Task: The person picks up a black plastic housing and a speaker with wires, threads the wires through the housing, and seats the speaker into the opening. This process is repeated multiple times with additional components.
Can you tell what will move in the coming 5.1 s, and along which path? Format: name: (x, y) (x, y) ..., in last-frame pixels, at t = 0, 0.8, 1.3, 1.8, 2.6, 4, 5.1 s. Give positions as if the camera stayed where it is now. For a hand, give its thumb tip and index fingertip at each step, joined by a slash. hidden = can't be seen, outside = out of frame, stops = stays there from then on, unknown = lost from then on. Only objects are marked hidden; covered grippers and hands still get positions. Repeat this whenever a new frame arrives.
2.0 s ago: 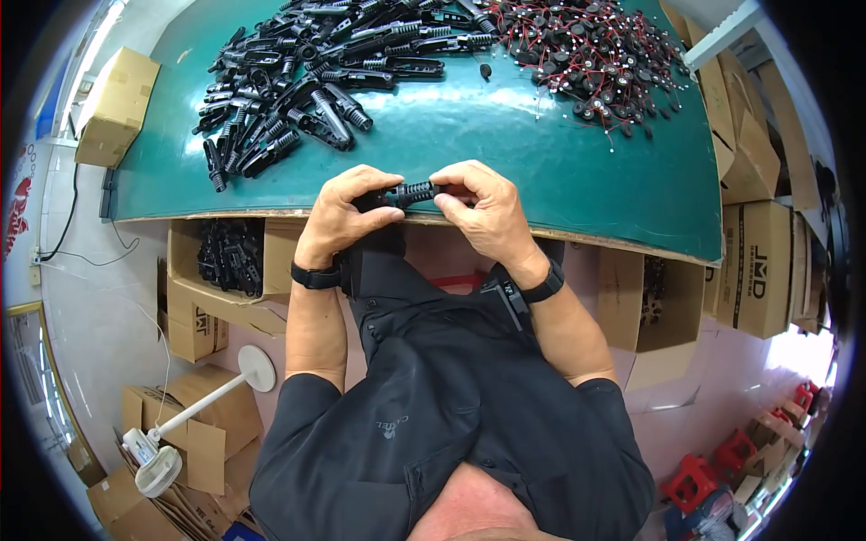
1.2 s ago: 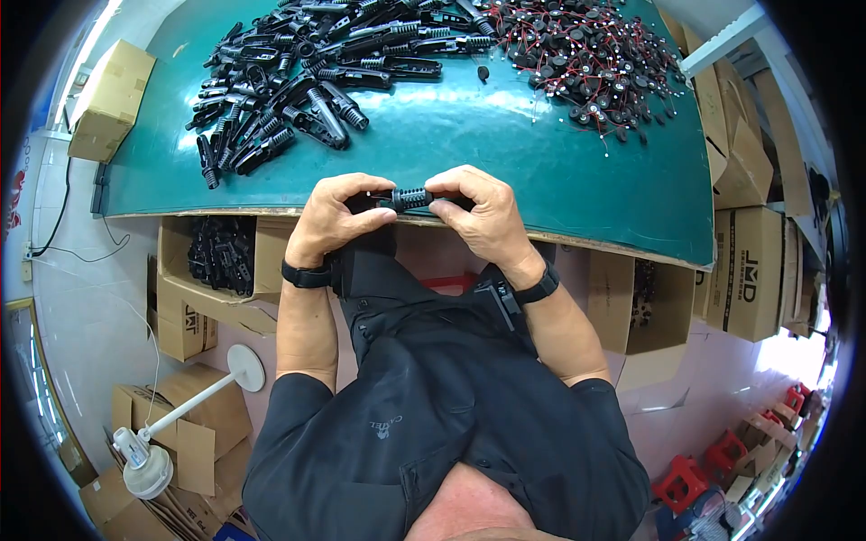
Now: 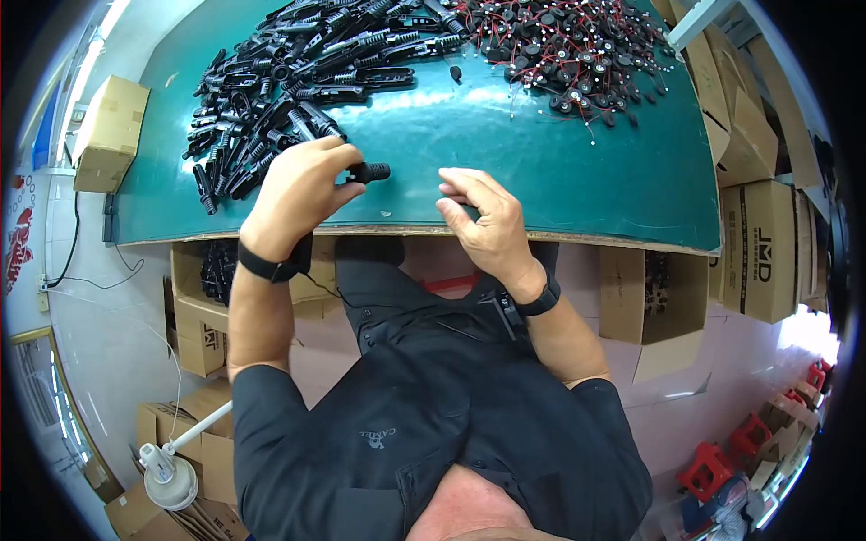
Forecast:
black plastic housing: (357, 173) (331, 205) hidden hidden hidden hidden hidden
black plastic housing: (303, 130) (303, 130) (303, 130) (312, 164) (353, 192) (325, 188) (371, 206)
small round speaker with wires: (386, 172) (358, 203) hidden hidden hidden hidden hidden
small round speaker with wires: (456, 73) (456, 73) (456, 73) (475, 95) (488, 147) (424, 161) (435, 171)
left hand: (355, 186)/(353, 163) (326, 215)/(324, 192) (283, 184)/(284, 158) (314, 159)/(324, 144) (352, 183)/(343, 150) (321, 211)/(319, 181) (364, 225)/(367, 197)
right hand: (442, 203)/(441, 174) (441, 205)/(441, 191) (431, 112)/(438, 95) (468, 105)/(468, 85) (488, 155)/(489, 138) (424, 165)/(417, 150) (442, 177)/(431, 158)

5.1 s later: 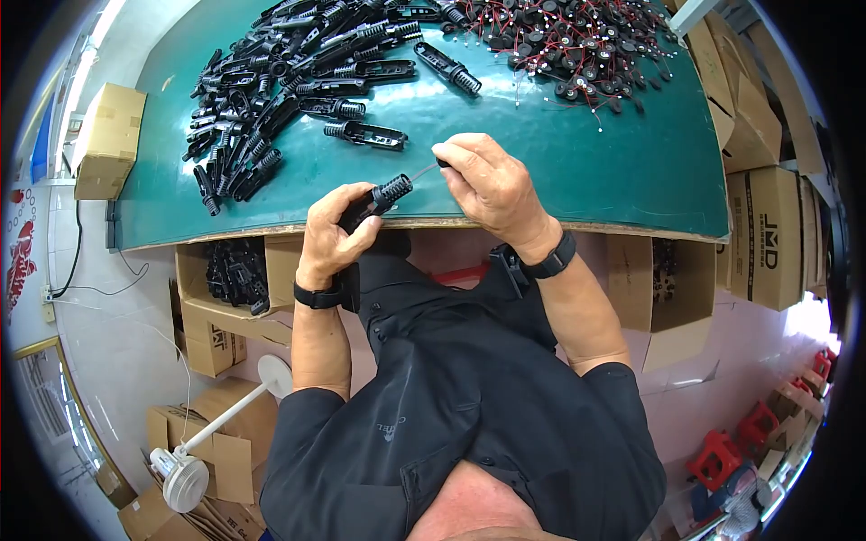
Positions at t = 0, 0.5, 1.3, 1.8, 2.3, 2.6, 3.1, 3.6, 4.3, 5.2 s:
black plastic housing: (377, 200) (378, 201) (380, 204) (384, 206) (381, 210) (381, 211) (379, 211) (382, 212) (311, 201) (255, 255)
small round speaker with wires: (442, 162) (438, 165) (419, 183) (422, 191) (417, 193) (416, 196) (415, 197) (419, 199) (345, 192) (278, 237)
left hand: (371, 219)/(372, 191) (370, 220)/(371, 190) (374, 222)/(374, 191) (376, 225)/(378, 194) (378, 227)/(378, 196) (376, 229)/(378, 198) (376, 229)/(379, 198) (376, 231)/(379, 196) (305, 217)/(303, 189) (262, 268)/(252, 249)
right hand: (449, 167)/(438, 149) (444, 170)/(433, 152) (426, 195)/(414, 175) (424, 201)/(411, 183) (426, 203)/(414, 185) (426, 207)/(416, 187) (423, 208)/(414, 190) (420, 206)/(415, 189) (423, 201)/(422, 186) (423, 203)/(423, 191)

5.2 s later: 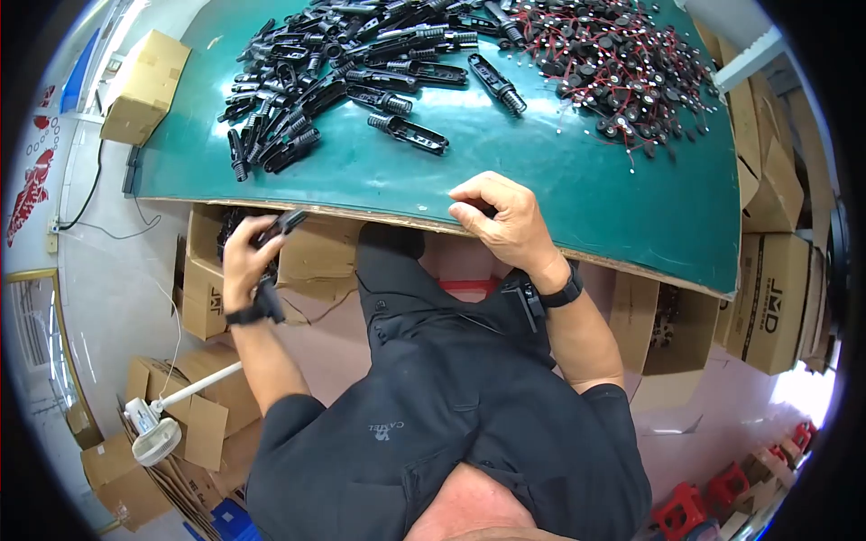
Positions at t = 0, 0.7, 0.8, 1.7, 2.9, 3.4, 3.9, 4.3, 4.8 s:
black plastic housing: (409, 134) (411, 138) (410, 133) (403, 153) (405, 164) stops
small round speaker with wires: hidden hidden hidden (564, 150) (531, 166) (545, 162) (541, 158) (523, 163) (513, 158)
left hand: (280, 242)/(274, 222) (388, 158)/(396, 125) (384, 161)/(392, 129) (385, 181)/(379, 170) (383, 180)/(377, 179) (383, 183)/(375, 180) (386, 184)/(374, 179) (386, 186)/(376, 179) (391, 184)/(387, 153)
right hand: (455, 210)/(456, 199) (593, 119)/(602, 108) (594, 129)/(600, 117) (565, 162)/(560, 136) (530, 173)/(538, 156) (574, 167)/(584, 152) (538, 168)/(542, 150) (517, 173)/(523, 160) (509, 165)/(509, 154)

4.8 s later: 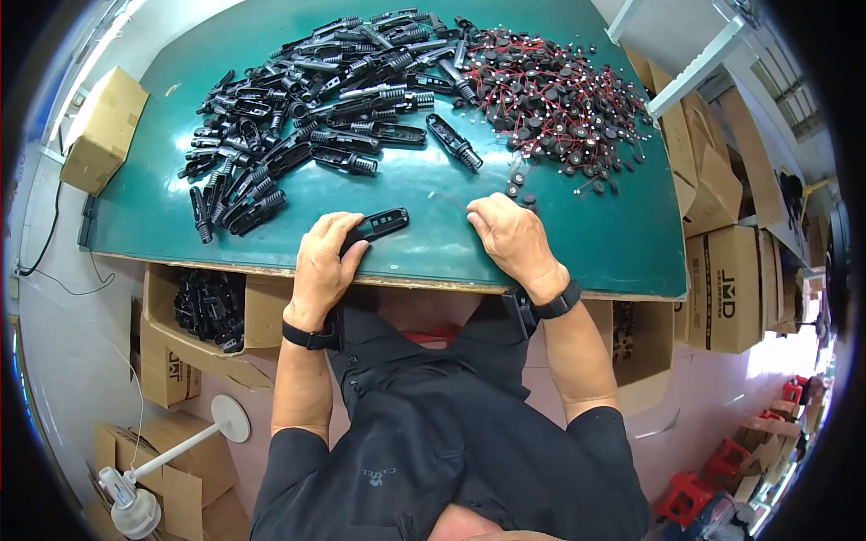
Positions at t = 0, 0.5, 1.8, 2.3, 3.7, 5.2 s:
black plastic housing: (376, 226) (366, 220) (387, 248) (395, 247) (408, 251) (405, 256)
small round speaker with wires: (474, 212) (475, 215) (472, 224) (462, 229) (447, 240) (444, 250)
left hand: (363, 245)/(360, 215) (366, 244)/(355, 220) (383, 261)/(381, 231) (390, 261)/(388, 231) (396, 270)/(397, 237) (397, 274)/(403, 240)
right hand: (471, 219)/(471, 209) (476, 224)/(474, 206) (474, 230)/(471, 213) (466, 236)/(461, 219) (446, 249)/(442, 230) (448, 256)/(440, 241)

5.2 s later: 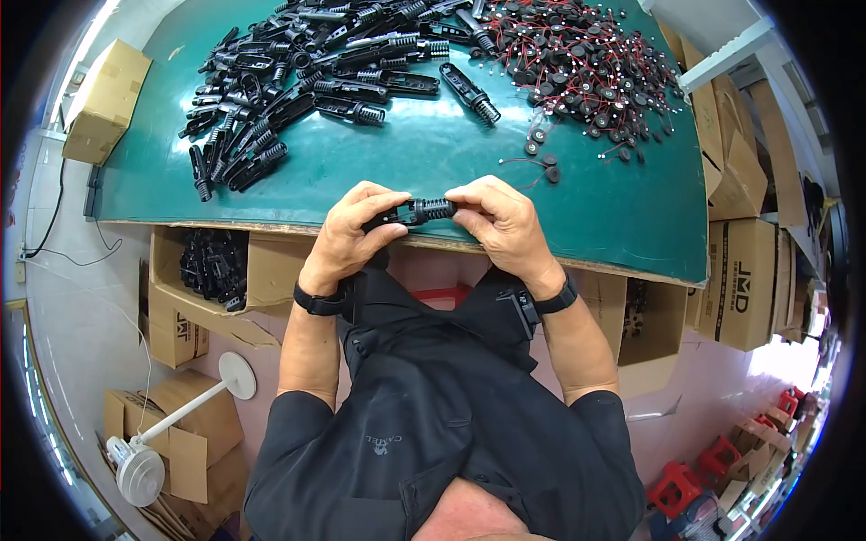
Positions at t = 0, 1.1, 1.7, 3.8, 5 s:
black plastic housing: (410, 212) (364, 174) hidden hidden hidden
black plastic housing: (470, 93) (470, 93) (470, 93) (405, 193) (410, 196)
small round speaker with wires: (453, 207) (383, 185) hidden hidden hidden
small round speaker with wires: (552, 174) (552, 174) (547, 168) (500, 189) (479, 194)
left hand: (401, 231)/(408, 194) (353, 182)/(364, 166) (224, 218)/(212, 201) (402, 210)/(403, 177) (404, 213)/(403, 179)
right hand: (457, 214)/(449, 197) (453, 219)/(454, 203) (535, 168)/(542, 155) (496, 197)/(500, 180) (472, 203)/(474, 186)

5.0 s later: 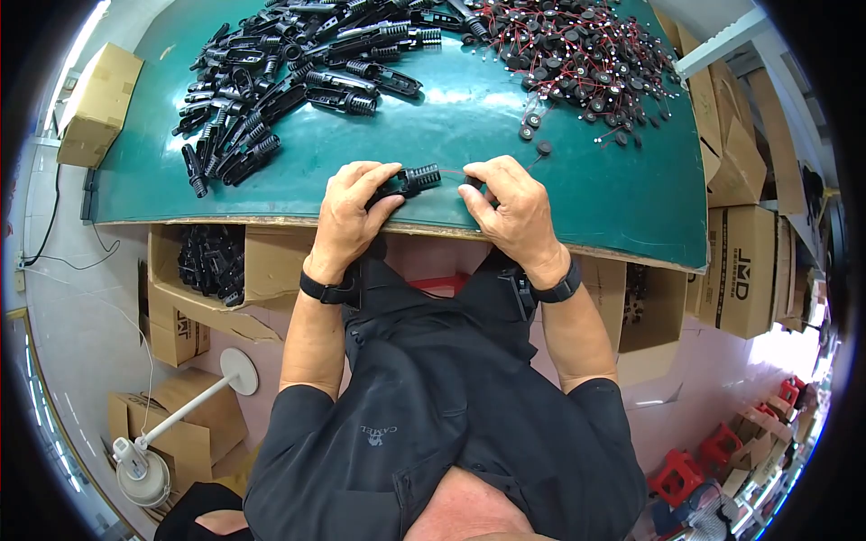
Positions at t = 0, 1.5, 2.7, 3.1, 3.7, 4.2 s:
black plastic housing: (405, 184) (411, 195) (354, 169) (379, 164) (358, 172) (349, 184)
small round speaker with wires: (474, 180) (451, 188) (386, 175) (395, 169) (389, 176) (390, 188)
left hand: (398, 200)/(396, 167) (401, 215)/(406, 178) (338, 181)/(352, 153) (361, 168)/(370, 149) (340, 186)/(359, 159) (335, 203)/(345, 170)
right hand: (467, 189)/(468, 171) (448, 198)/(446, 180) (452, 196)/(454, 177) (459, 197)/(462, 182) (453, 200)/(456, 183) (404, 197)/(406, 178)

